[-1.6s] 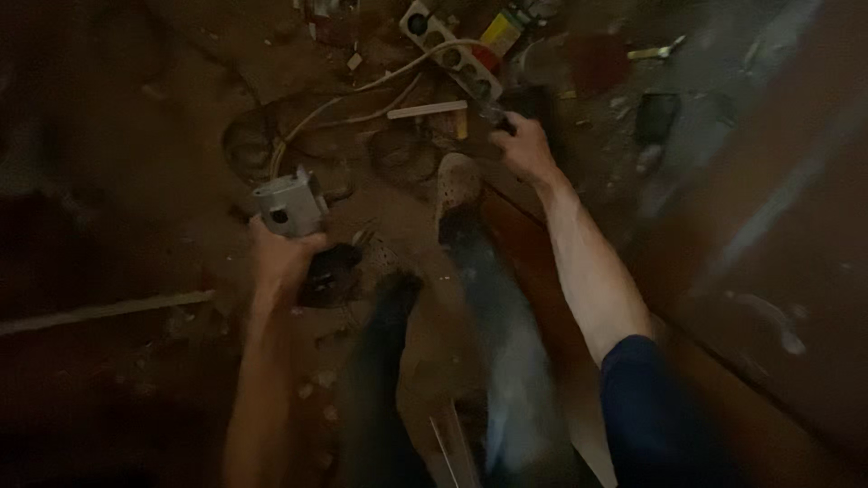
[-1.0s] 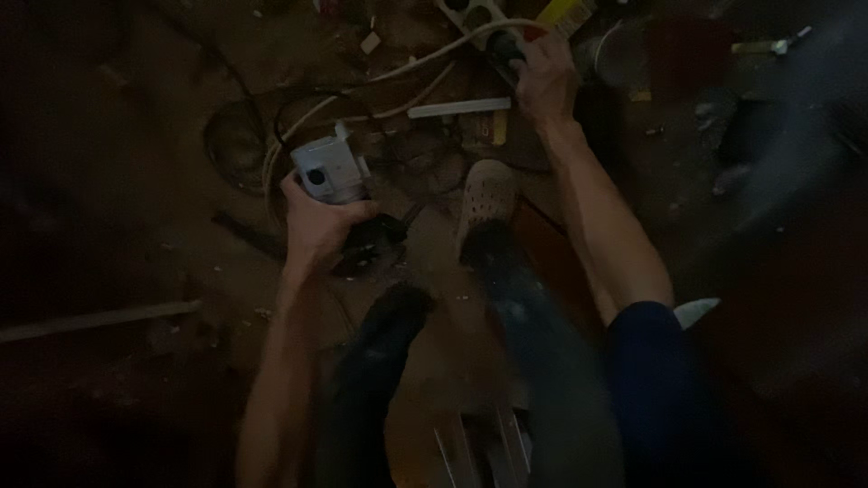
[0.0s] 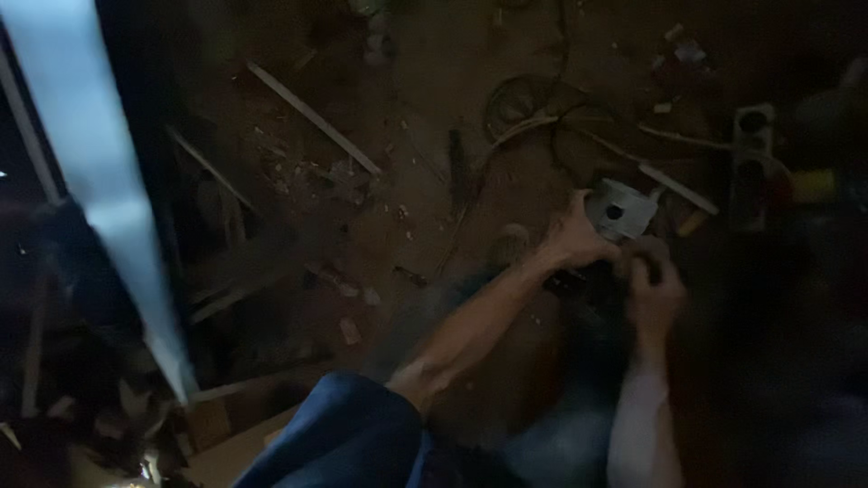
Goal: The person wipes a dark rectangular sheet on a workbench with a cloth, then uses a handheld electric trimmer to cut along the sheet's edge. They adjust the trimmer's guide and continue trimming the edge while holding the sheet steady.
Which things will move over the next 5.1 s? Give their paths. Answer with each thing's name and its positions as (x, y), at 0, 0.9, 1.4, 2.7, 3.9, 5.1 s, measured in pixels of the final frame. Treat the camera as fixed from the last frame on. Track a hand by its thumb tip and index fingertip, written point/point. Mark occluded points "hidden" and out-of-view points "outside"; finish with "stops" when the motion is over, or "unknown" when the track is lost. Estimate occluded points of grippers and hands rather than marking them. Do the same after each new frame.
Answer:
silver handheld electric trimmer: (613, 224) (531, 327) (493, 357) (522, 320) (448, 337) (525, 111)
left hand: (617, 258)/(579, 190) (520, 369)/(511, 261) (498, 377)/(514, 315) (550, 300)/(544, 295) (469, 342)/(471, 316) (442, 27)/outside
right hand: (640, 260)/(643, 252) (489, 345)/(504, 306) (439, 370)/(489, 335) (467, 336)/(493, 315) (418, 342)/(451, 311) (469, 104)/(481, 85)

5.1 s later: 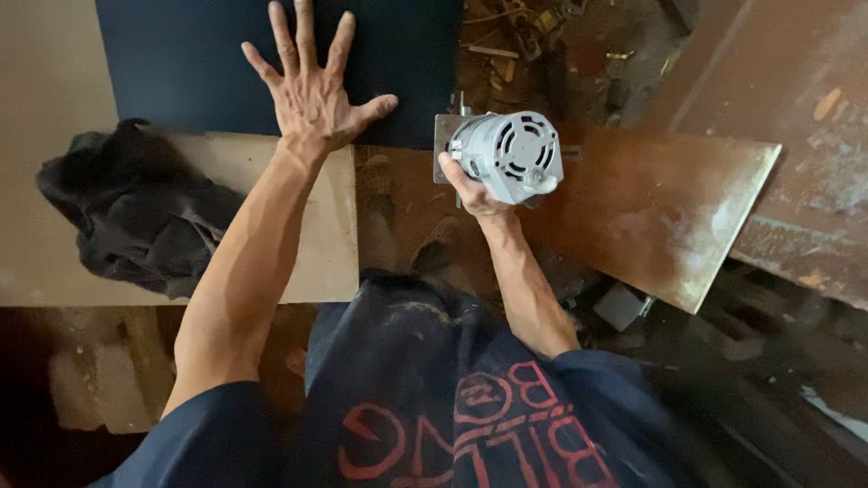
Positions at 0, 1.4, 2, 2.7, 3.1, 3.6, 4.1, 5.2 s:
silver handheld electric trimmer: (502, 155) (539, 182) (532, 178) (468, 155) (458, 151) (453, 149) (444, 143) (510, 181)
left hand: (399, 100)/(346, 15) (403, 122)/(380, 63) (417, 125)/(378, 49) (410, 141)/(367, 34) (407, 137)/(365, 32) (403, 120)/(371, 27) (400, 110)/(374, 32) (400, 115)/(372, 37)
right hand: (445, 158)/(457, 142) (484, 188)/(509, 169) (477, 184)/(495, 166) (416, 153)/(436, 122) (409, 144)/(439, 113) (406, 132)/(433, 108) (402, 124)/(425, 107) (473, 160)/(486, 158)

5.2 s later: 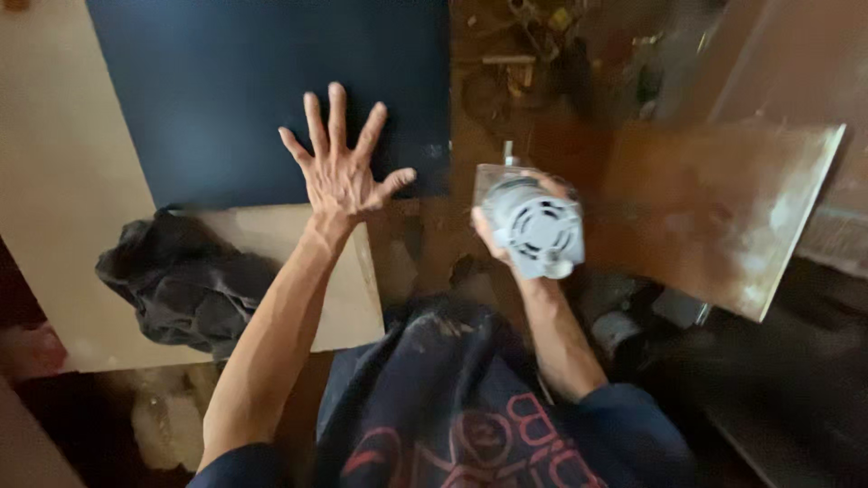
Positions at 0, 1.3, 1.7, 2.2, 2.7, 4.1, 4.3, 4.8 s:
silver handheld electric trimmer: (529, 221) (543, 239) (523, 219) (523, 207) (547, 219) (571, 304) (569, 279) (552, 267)
left hand: (414, 174)/(378, 106) (539, 218)/(526, 207) (423, 172)/(390, 154) (384, 168)/(359, 147) (358, 208)/(354, 191) (593, 356)/(584, 323) (471, 231)/(455, 199) (437, 217)/(380, 131)
right hand: (489, 207)/(502, 202) (509, 258)/(520, 234) (492, 246)/(496, 234) (490, 235)/(498, 227) (505, 248)/(521, 234) (540, 302)/(541, 265) (515, 286)/(533, 274) (491, 262)/(546, 217)

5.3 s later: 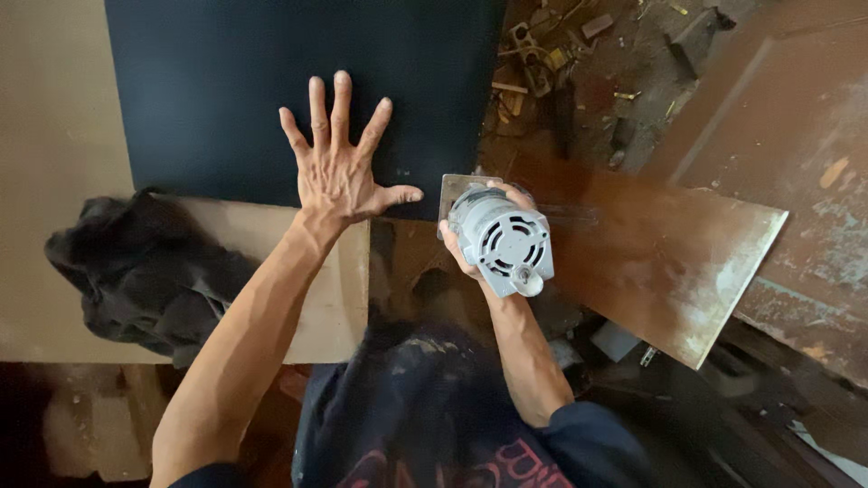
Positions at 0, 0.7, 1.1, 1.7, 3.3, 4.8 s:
silver handheld electric trimmer: (496, 236) (554, 231) (531, 230) (501, 220) (537, 218) (500, 219)
left hand: (426, 198)/(388, 98) (427, 194)/(386, 102) (435, 190)/(394, 96) (436, 188)/(394, 89) (411, 206)/(363, 123) (445, 180)/(406, 96)
right hand: (445, 226)/(495, 186) (492, 217)/(544, 180) (478, 212)/(529, 176) (456, 201)/(504, 161) (472, 219)/(523, 171) (457, 206)/(523, 171)

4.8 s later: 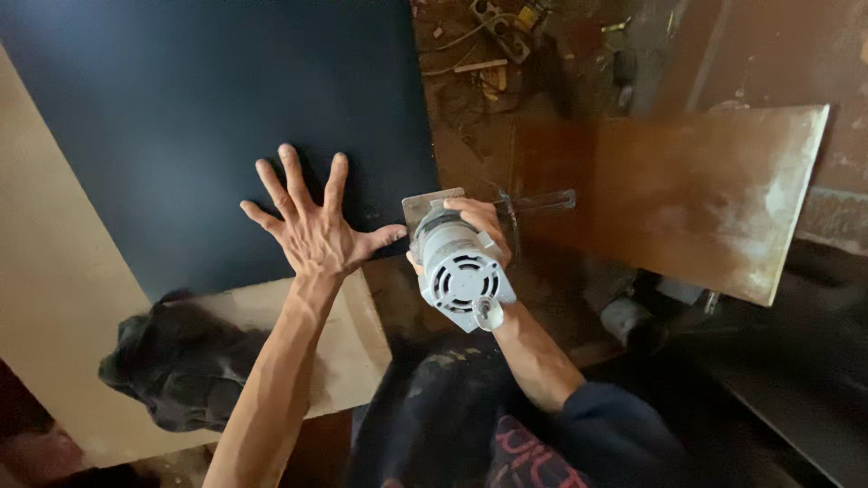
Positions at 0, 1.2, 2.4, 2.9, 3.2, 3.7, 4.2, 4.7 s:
silver handheld electric trimmer: (457, 264) (454, 259) (439, 255) (441, 249) (462, 250) (542, 250) (543, 205) (561, 228)
left hand: (404, 225)/(338, 153) (394, 240)/(330, 161) (383, 227)/(334, 161) (385, 224)/(335, 156) (390, 225)/(341, 160) (457, 264)/(429, 218) (578, 225)/(568, 203) (572, 235)/(559, 224)
right hand: (413, 259)/(462, 212) (404, 260)/(441, 210) (386, 259)/(430, 206) (388, 250)/(430, 189) (409, 242)/(451, 194) (503, 247)/(532, 211) (515, 221)/(520, 192) (556, 228)/(529, 210)

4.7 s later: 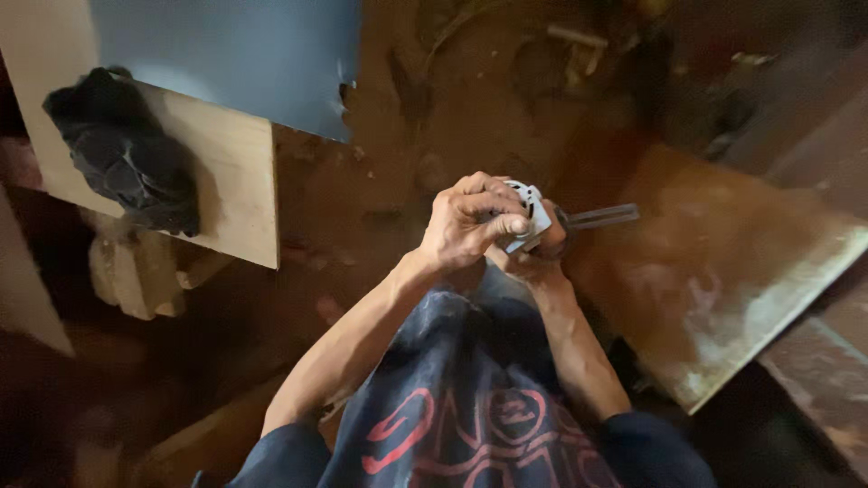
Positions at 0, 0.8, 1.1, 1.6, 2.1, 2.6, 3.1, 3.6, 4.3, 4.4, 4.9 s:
silver handheld electric trimmer: (522, 220) (624, 212) (591, 223) (545, 211) (552, 208) (530, 207) (460, 299) (387, 341) (299, 320) (292, 323) (298, 313)
left hand: (525, 228)/(521, 214) (383, 317)/(378, 311) (388, 296)/(384, 291) (413, 127)/(392, 96) (415, 141)/(409, 108) (416, 229)/(407, 210) (455, 327)/(456, 288) (411, 355)/(386, 313) (313, 343)/(298, 311) (313, 339)/(296, 308) (315, 329)/(314, 307)
right hand: (516, 216)/(507, 192) (601, 192)/(602, 184) (573, 208)/(576, 200) (527, 206)/(525, 195) (534, 194)/(533, 185) (535, 181)/(525, 189) (470, 262)/(445, 261) (428, 331)/(406, 325) (314, 363)/(316, 318) (301, 373)/(300, 327) (328, 351)/(321, 305)

